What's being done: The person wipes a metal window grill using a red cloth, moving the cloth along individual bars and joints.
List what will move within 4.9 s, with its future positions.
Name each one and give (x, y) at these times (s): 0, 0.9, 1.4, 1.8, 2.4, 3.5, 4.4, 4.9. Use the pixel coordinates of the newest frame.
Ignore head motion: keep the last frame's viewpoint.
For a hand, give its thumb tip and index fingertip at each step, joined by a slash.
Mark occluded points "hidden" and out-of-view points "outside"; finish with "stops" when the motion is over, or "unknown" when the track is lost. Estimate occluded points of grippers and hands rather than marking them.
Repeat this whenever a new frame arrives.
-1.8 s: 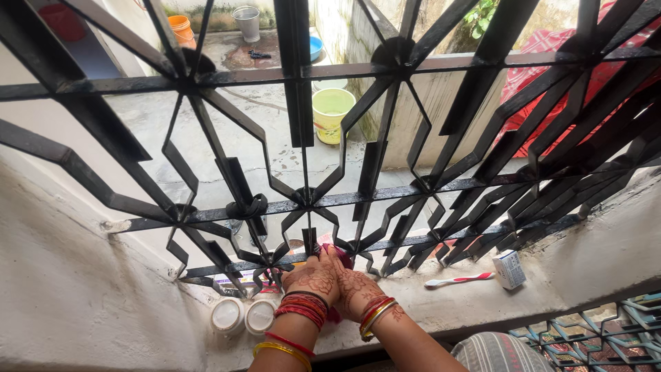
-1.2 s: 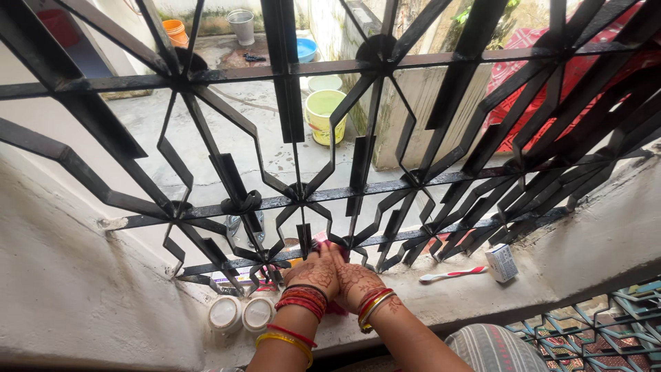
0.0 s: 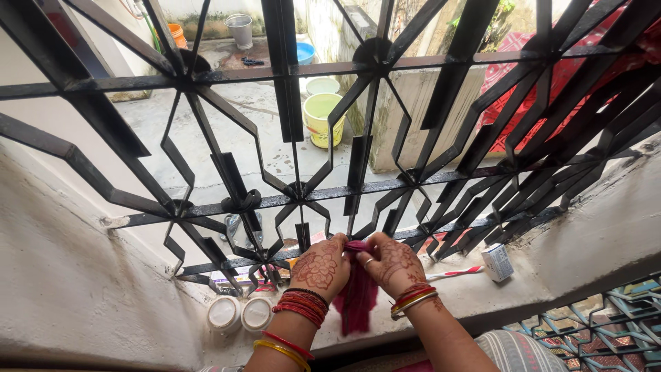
dark red cloth: (356, 287) (354, 250) (353, 252) (351, 248) (356, 295) (345, 303) (345, 297) (350, 282)
left hand: (346, 254)/(344, 248) (356, 286)/(347, 271) (354, 290)/(351, 270) (358, 286)/(352, 259) (344, 274)/(340, 265) (337, 267)/(340, 233) (346, 277)/(343, 237) (351, 272)/(346, 251)
right hand: (360, 256)/(367, 246) (358, 265)/(356, 236) (350, 267)/(355, 235) (354, 258)/(351, 238) (358, 279)/(364, 271) (339, 276)/(345, 236) (349, 275)/(350, 249) (344, 277)/(351, 250)

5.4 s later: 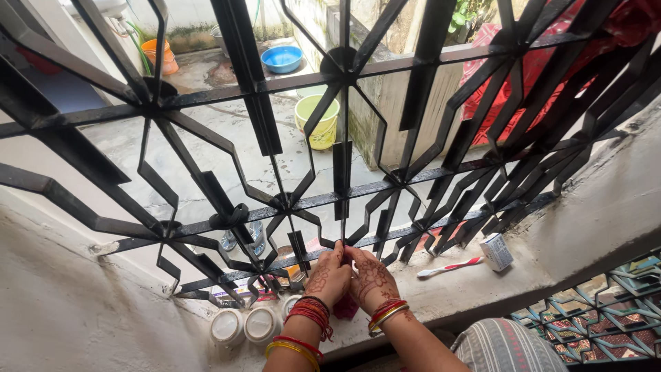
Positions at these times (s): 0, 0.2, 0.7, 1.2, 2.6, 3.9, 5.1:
dark red cloth: (346, 303) (349, 287) (351, 290) (348, 272) (352, 291) (358, 301) (358, 282)
left hand: (346, 265)/(338, 240) (344, 272)/(338, 244) (338, 280)/(335, 275) (344, 271)/(343, 267) (343, 262)/(339, 250) (347, 263)/(333, 238) (351, 267)/(340, 240)
right hand: (347, 271)/(347, 250) (349, 279)/(358, 259) (360, 267)/(363, 258) (348, 261)/(353, 225) (348, 254)/(346, 241) (348, 275)/(345, 246) (354, 264)/(348, 241)

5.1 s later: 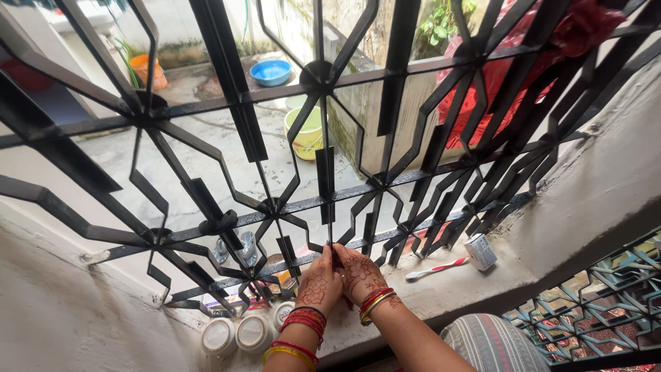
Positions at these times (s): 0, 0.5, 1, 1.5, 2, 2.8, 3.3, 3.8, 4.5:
dark red cloth: (344, 284) (344, 268) (341, 267) (350, 252) (332, 256) (329, 280) (312, 244) (351, 247) (367, 235)
left hand: (337, 271)/(326, 244) (346, 291)/(334, 254) (337, 280)/(337, 262) (351, 277)/(345, 255) (337, 271)/(333, 262) (316, 266)/(310, 264) (319, 264)/(317, 256) (347, 253)/(348, 241) (376, 245)/(369, 225)
right hand: (340, 267)/(334, 245) (350, 278)/(357, 243) (341, 265)/(345, 246) (353, 265)/(351, 239) (333, 259)/(337, 233) (332, 252)/(328, 246) (320, 265)/(313, 238) (352, 255)/(354, 233) (386, 234)/(376, 231)

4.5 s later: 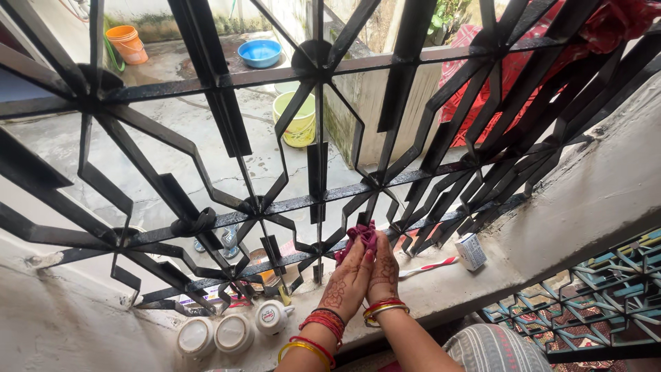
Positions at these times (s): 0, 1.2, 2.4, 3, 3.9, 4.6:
dark red cloth: (360, 240) (346, 222) (324, 239) (333, 244) (339, 235) (388, 219)
left hand: (371, 253)/(363, 230) (353, 242)/(343, 227) (331, 252)/(320, 236) (309, 253)/(297, 220) (304, 225)/(292, 198) (304, 228)/(295, 201)
right hand: (380, 239)/(369, 235) (354, 234)/(349, 226) (340, 234)/(322, 235) (344, 220)/(343, 192) (344, 233)/(327, 193) (393, 208)/(394, 183)

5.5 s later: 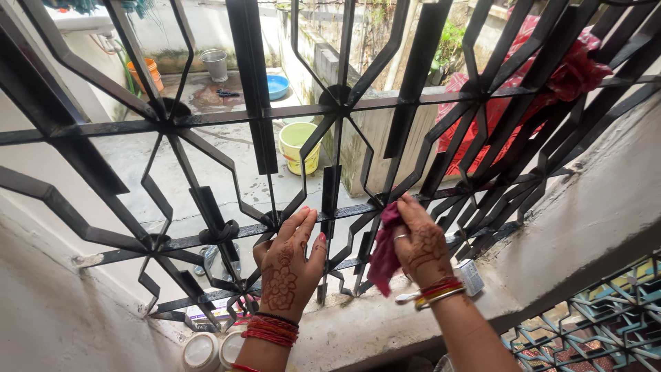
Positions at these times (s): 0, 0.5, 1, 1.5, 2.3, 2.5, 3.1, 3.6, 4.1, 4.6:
dark red cloth: (386, 246) (387, 233) (392, 245) (406, 240) (401, 237) (396, 241) (421, 230) (404, 233) (411, 238) (416, 245)
right hand: (401, 224)/(396, 198) (395, 228)/(397, 202) (401, 223)/(398, 204) (416, 220)/(417, 190) (404, 220)/(402, 194) (416, 209)/(421, 196) (435, 194)/(435, 195) (421, 189)/(434, 189) (419, 186)/(436, 181) (425, 210)/(430, 193)

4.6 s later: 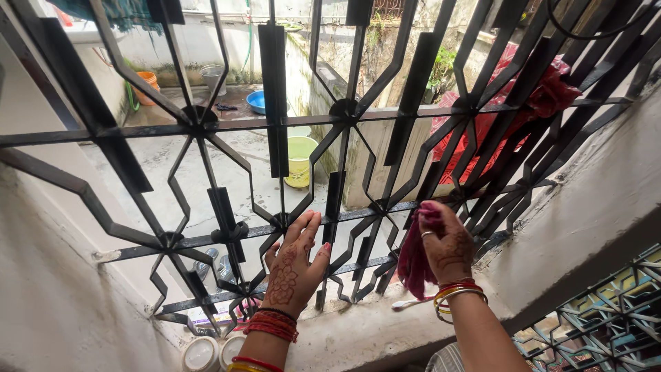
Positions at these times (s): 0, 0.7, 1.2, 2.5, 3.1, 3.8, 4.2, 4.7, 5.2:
dark red cloth: (415, 251) (408, 237) (395, 248) (392, 249) (383, 248) (386, 239) (394, 244) (411, 236) (396, 251)
right hand: (423, 218)/(428, 202) (420, 212)/(424, 193) (404, 209)/(406, 199) (402, 223)/(400, 207) (423, 225)/(418, 216) (420, 213)/(418, 208) (424, 223)/(422, 218) (430, 209)/(434, 197) (405, 209)/(405, 194)

